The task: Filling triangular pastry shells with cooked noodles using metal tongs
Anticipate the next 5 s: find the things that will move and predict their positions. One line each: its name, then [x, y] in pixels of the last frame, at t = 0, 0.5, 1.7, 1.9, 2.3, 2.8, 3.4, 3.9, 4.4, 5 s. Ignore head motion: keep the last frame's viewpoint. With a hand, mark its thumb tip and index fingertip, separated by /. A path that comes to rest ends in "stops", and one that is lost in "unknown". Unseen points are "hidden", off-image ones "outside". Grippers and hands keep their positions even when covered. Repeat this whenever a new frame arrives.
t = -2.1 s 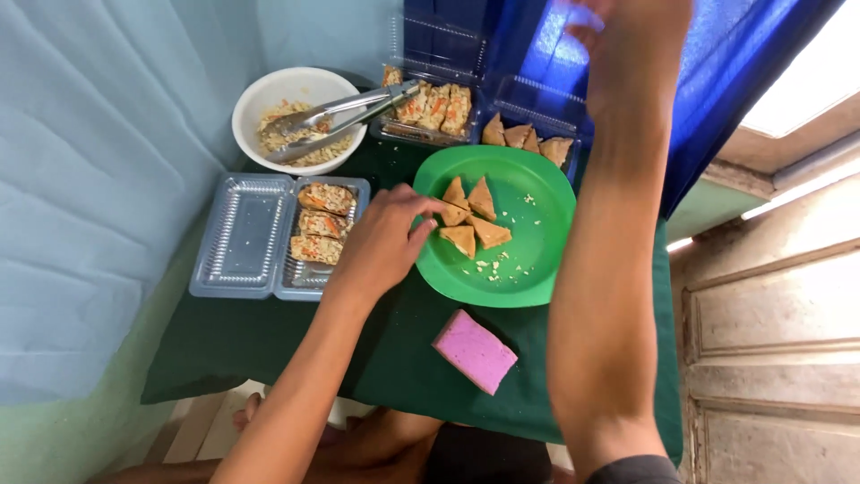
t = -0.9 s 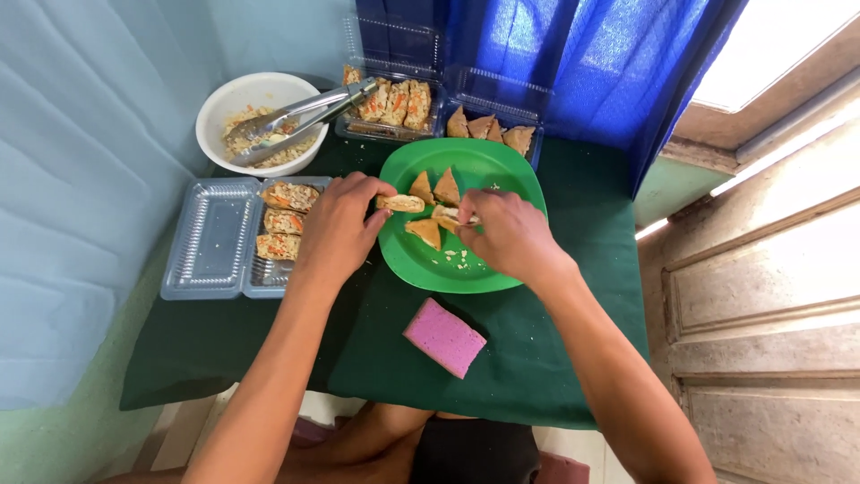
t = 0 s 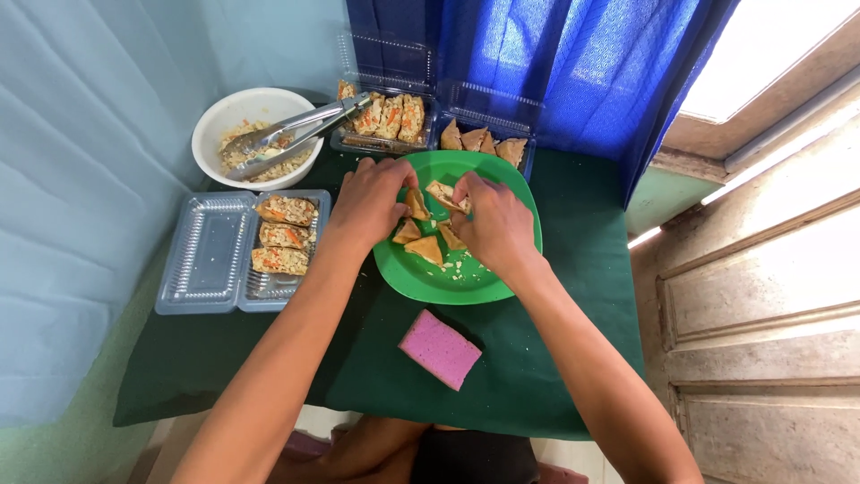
triangular pastry shell: [415, 204] [394, 193] [319, 214] [237, 229] [233, 195] [267, 218] [353, 284] [355, 299] [349, 305] [202, 283]
triangular pastry shell: [445, 196] [431, 203] [426, 190] stops
left hand: [404, 210]/[410, 192] [381, 200]/[390, 175] [313, 234]/[308, 201] [236, 251]/[228, 213] [236, 220]/[221, 174] [265, 237]/[252, 197] [350, 299]/[348, 262] [350, 314]/[351, 272] [347, 319]/[349, 280] [206, 305]/[194, 258]
right hand: [458, 219]/[462, 205] [448, 207]/[451, 190] [354, 82]/[347, 86] [285, 31]/[279, 38] [260, 59]/[263, 70] [310, 196]/[308, 199] [432, 366]/[422, 326] [438, 350]/[427, 316] [442, 363]/[425, 326] [196, 78]/[194, 78]

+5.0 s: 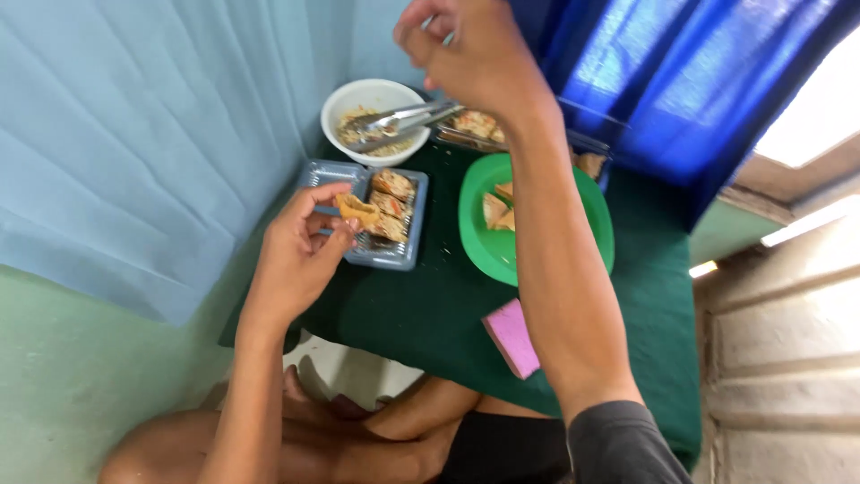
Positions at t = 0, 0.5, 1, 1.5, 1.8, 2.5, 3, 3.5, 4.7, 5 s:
metal tongs: [400, 122] [400, 122] [406, 115] [414, 116] [412, 119] [415, 88] [428, 83] [418, 79] [402, 84] [432, 95]
triangular pastry shell: [357, 210] [344, 138] [339, 88] [342, 101] stops
left hand: [353, 230]/[352, 189] [339, 157]/[334, 121] [333, 99]/[325, 70] [337, 113]/[329, 92] [336, 111]/[329, 92] [342, 113]/[323, 90] [344, 116]/[325, 92] [347, 118]/[327, 93] [338, 118]/[319, 91] [339, 118]/[320, 91]
right hand: [408, 40]/[404, 40] [423, 61]/[418, 64] [450, 119]/[448, 89] [457, 119]/[456, 92] [461, 119]/[460, 94] [423, 60]/[441, 50] [416, 69]/[441, 68] [407, 66]/[416, 65] [392, 71]/[402, 64] [430, 62]/[447, 78]

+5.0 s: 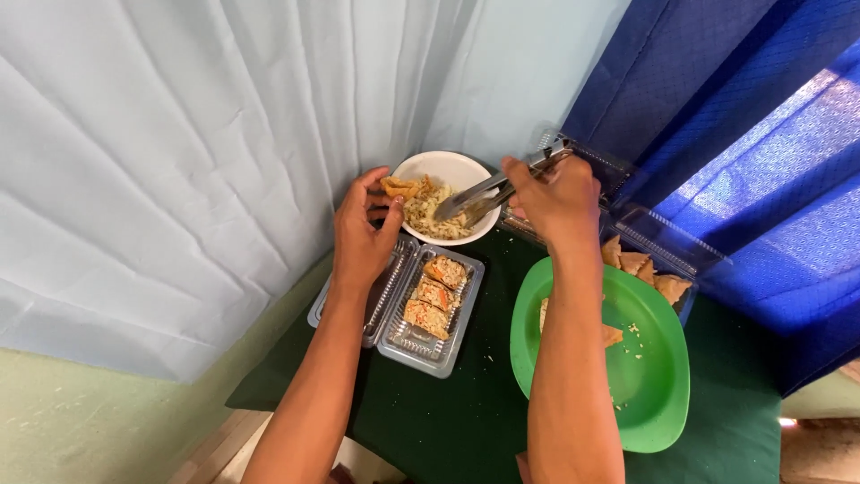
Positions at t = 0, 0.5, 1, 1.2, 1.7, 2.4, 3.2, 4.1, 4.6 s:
metal tongs: [501, 186] [508, 157] [508, 156] [498, 156] [514, 151] [481, 170] [500, 155] [510, 173] [506, 154]
right hand: [510, 163]/[523, 179] [510, 145]/[525, 140] [510, 148]/[520, 138] [502, 150]/[513, 145] [519, 139]/[531, 134] [481, 162]/[492, 154] [513, 143]/[525, 136] [513, 156]/[530, 165] [517, 138]/[529, 141]

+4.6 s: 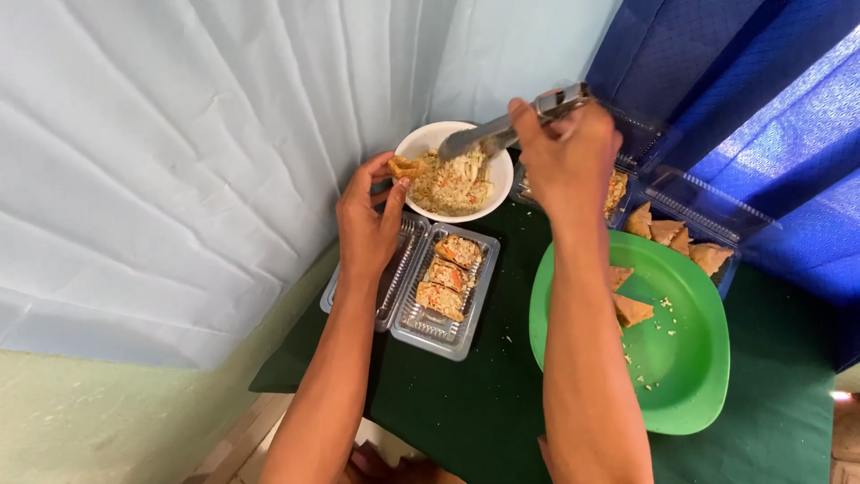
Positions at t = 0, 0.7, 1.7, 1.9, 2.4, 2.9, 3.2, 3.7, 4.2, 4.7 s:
metal tongs: [513, 124] [526, 127] [507, 126] [497, 127] [516, 142] [526, 131] [502, 128] [505, 141] [515, 135] [533, 130]
right hand: [525, 104]/[539, 107] [530, 115]/[542, 108] [518, 111]/[532, 94] [506, 111]/[521, 92] [516, 129]/[532, 117] [537, 116]/[546, 103] [510, 111]/[527, 96] [510, 129]/[522, 118] [527, 123]/[535, 116] [545, 115]/[553, 110]

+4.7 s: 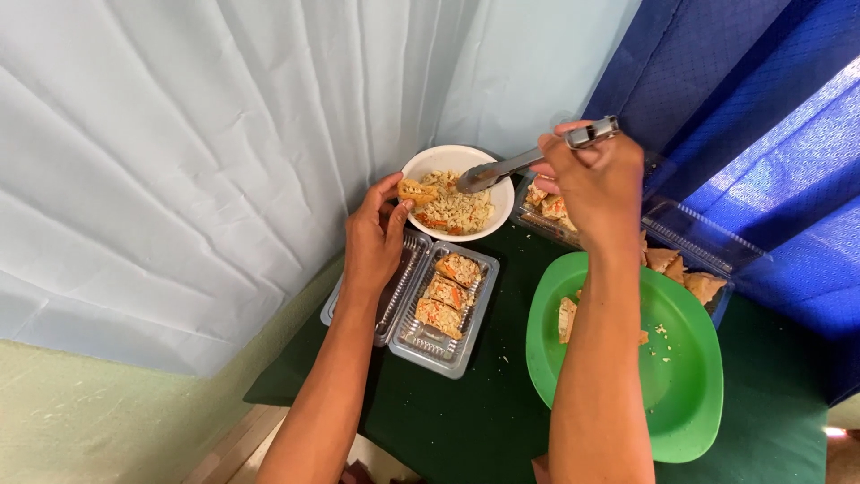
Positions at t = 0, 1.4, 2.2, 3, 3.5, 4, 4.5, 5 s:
metal tongs: [536, 155] [495, 154] [503, 165] [524, 147] [498, 156] [496, 155] [504, 170] [510, 152]
right hand: [548, 140]/[555, 136] [500, 144]/[516, 125] [507, 157]/[519, 145] [537, 133]/[548, 116] [508, 145]/[519, 129] [505, 145]/[517, 126] [500, 161]/[519, 157] [509, 150]/[520, 131]

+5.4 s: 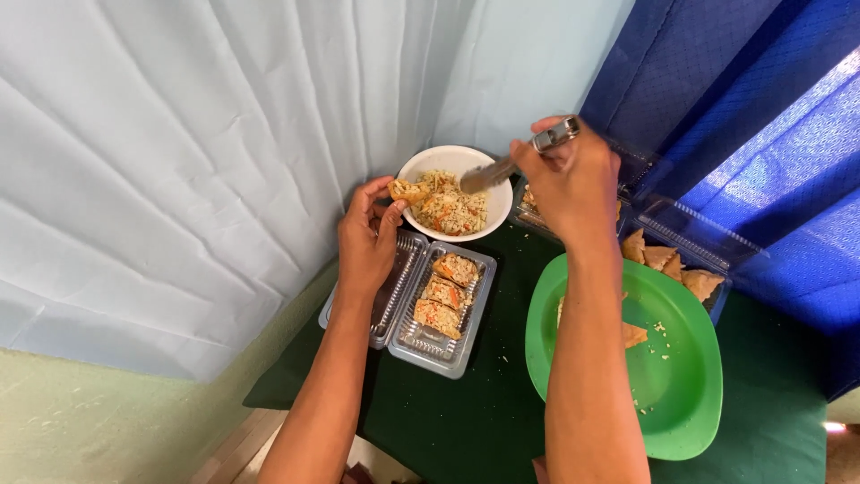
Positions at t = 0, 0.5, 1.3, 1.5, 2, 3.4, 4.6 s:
metal tongs: [519, 155] [501, 183] [493, 155] [487, 173] [537, 151] [483, 154] [500, 163]
right hand: [519, 149]/[533, 134] [508, 164]/[521, 173] [495, 149]/[506, 134] [489, 168]/[499, 155] [542, 143]/[553, 131] [487, 142]/[503, 123] [504, 151]/[516, 132]

